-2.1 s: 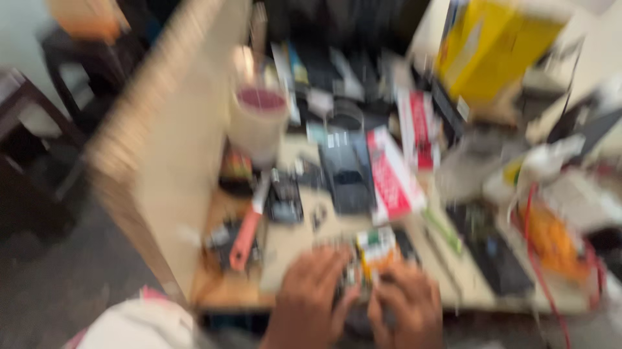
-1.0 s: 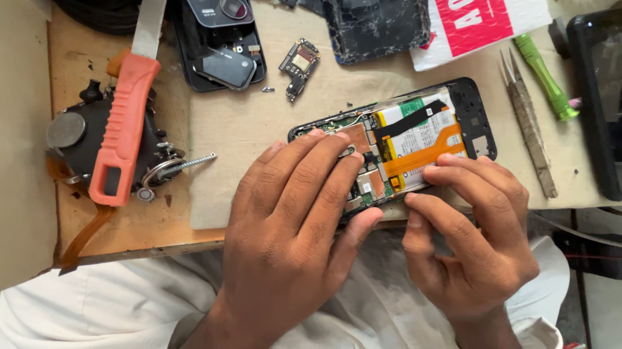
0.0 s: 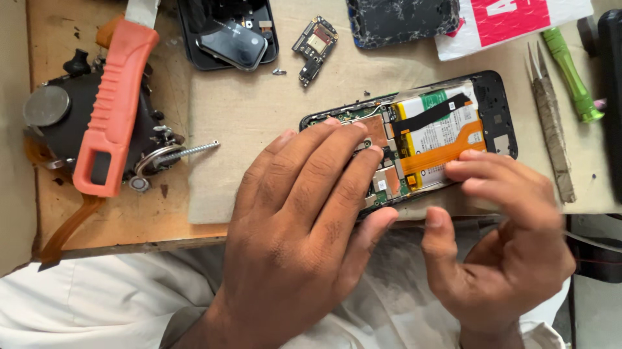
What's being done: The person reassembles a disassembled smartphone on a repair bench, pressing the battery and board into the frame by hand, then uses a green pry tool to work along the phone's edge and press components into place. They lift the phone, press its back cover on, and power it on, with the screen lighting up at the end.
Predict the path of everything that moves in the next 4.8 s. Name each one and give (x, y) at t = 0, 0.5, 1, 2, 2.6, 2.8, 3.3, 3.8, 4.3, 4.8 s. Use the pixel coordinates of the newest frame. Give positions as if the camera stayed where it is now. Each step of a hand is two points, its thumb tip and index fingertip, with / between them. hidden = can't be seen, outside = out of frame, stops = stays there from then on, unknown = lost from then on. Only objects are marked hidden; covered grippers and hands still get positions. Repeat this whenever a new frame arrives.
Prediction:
opened smartphone with exposed battery and board: (406, 143) (410, 141) (411, 141) (436, 198) (453, 205) (449, 185) (450, 231) (455, 153) (443, 155) (443, 155)
metal tweezers: (552, 123) (552, 123) (552, 123) (552, 123) (552, 123) (552, 123) (552, 123) (552, 123) (552, 123) (593, 122)
left hand: (390, 215)/(369, 147) (389, 219)/(365, 112) (392, 218)/(367, 112) (405, 278)/(372, 156) (416, 219)/(423, 170) (414, 190)/(427, 147) (382, 309)/(409, 274) (384, 233)/(409, 189) (309, 124)/(305, 120) (310, 121)/(283, 122)
right hand: (429, 195)/(470, 185) (416, 189)/(477, 155) (413, 188)/(480, 132) (437, 218)/(504, 185) (484, 197)/(547, 177) (494, 181)/(525, 168) (457, 273)/(467, 268) (501, 212)/(518, 180) (530, 197)/(550, 166) outside/(614, 180)

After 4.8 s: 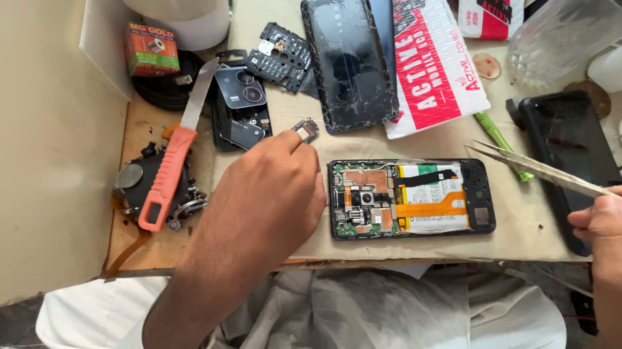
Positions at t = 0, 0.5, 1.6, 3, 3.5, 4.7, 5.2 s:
opened smartphone with exposed battery and board: (411, 198) (411, 198) (411, 198) (411, 198) (411, 198) (390, 212) (392, 214)
metal tweezers: (544, 172) (545, 135) (472, 163) stops
green screwdriver tool: (501, 142) (501, 142) (526, 161) (518, 273) (513, 272) (505, 223) (468, 217)
left hand: (319, 179)/(302, 180) (297, 192)/(294, 165) (343, 229)/(322, 212) (349, 235)/(332, 239) (349, 240)/(331, 245) (334, 235)/(323, 211) (342, 238)/(336, 215)
right hand: (607, 213)/(588, 218) (607, 174)/(581, 153) (551, 204)/(569, 174) (471, 266)/(464, 242) (589, 242)/(472, 238) (469, 232)/(534, 182) (442, 227)/(486, 186)

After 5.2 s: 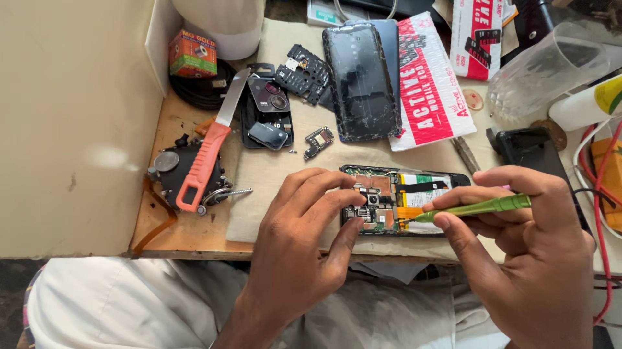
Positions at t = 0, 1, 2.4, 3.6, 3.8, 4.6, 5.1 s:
opened smartphone with exposed battery and board: (406, 202) (406, 203) (421, 201) stops
green screwdriver tool: (470, 209) (461, 208) (456, 200) (508, 193) (512, 196) (486, 225) (481, 231)
left hand: (356, 225)/(355, 200) (379, 253)/(379, 232) (321, 174)/(327, 170) (329, 172)/(335, 172) (327, 165)/(328, 167) (369, 225)/(367, 213) (372, 230)/(370, 217)
right hand: (447, 218)/(487, 180) (417, 201)/(472, 175) (422, 206)/(473, 181) (493, 194)/(536, 171) (498, 194)/(548, 173) (463, 221)/(511, 206) (463, 230)/(507, 212)

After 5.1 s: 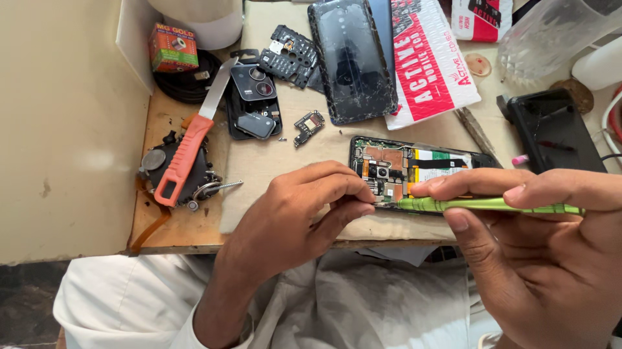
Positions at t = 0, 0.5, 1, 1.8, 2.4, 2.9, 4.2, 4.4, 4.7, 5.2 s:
green screwdriver tool: (484, 205) (483, 203) (487, 195) (469, 184) (471, 185) (484, 181) (476, 183) (486, 183) (472, 188) (478, 190)
left hand: (370, 211)/(368, 198) (369, 211)/(367, 197) (363, 208)/(361, 186) (361, 208)/(359, 201) (366, 214)/(361, 197) (376, 215)/(369, 199) (368, 215)/(363, 203) (368, 216)/(362, 198) (365, 216)/(361, 197) (368, 217)/(371, 197)
right hand: (464, 204)/(512, 181) (465, 204)/(524, 178) (467, 194)/(514, 165) (451, 191)/(494, 157) (456, 189)/(502, 155) (469, 185)/(506, 153) (455, 186)/(494, 157) (460, 189)/(477, 165) (455, 194)/(492, 158) (454, 198)/(491, 159)

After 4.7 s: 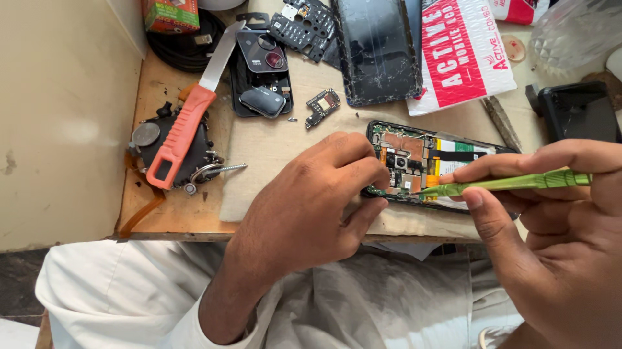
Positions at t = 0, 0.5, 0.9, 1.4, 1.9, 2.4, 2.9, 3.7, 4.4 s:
green screwdriver tool: (501, 185) (506, 188) (514, 190) (513, 181) (510, 184) (503, 182) (500, 179) (479, 190) (499, 182)
left hand: (378, 209)/(375, 188) (381, 210)/(386, 188) (391, 210)/(383, 195) (385, 218)/(376, 201) (383, 217)/(382, 195) (382, 216)/(380, 195) (377, 214)/(381, 196) (372, 219)/(382, 198) (376, 218)/(381, 202)
right hand: (480, 191)/(528, 154) (478, 194)/(526, 155) (488, 195)/(495, 178) (496, 184)/(534, 149) (481, 186)/(535, 148) (472, 187)/(525, 145) (467, 184)/(524, 142) (443, 193)/(493, 178) (468, 189)/(522, 174)

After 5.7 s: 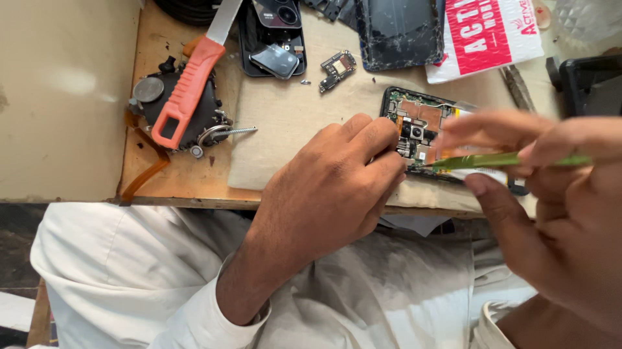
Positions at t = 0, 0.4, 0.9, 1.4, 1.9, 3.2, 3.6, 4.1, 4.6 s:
green screwdriver tool: (502, 160) (493, 164) (490, 168) (551, 144) (542, 148) (543, 153) (524, 161) (518, 163) (497, 166)
right hand: (457, 165)/(505, 133) (456, 165)/(522, 139) (467, 170)/(501, 148) (516, 135)/(507, 129) (499, 144)/(497, 132) (502, 152)/(529, 138) (476, 166)/(476, 158) (474, 177)/(474, 156) (464, 170)/(529, 142)

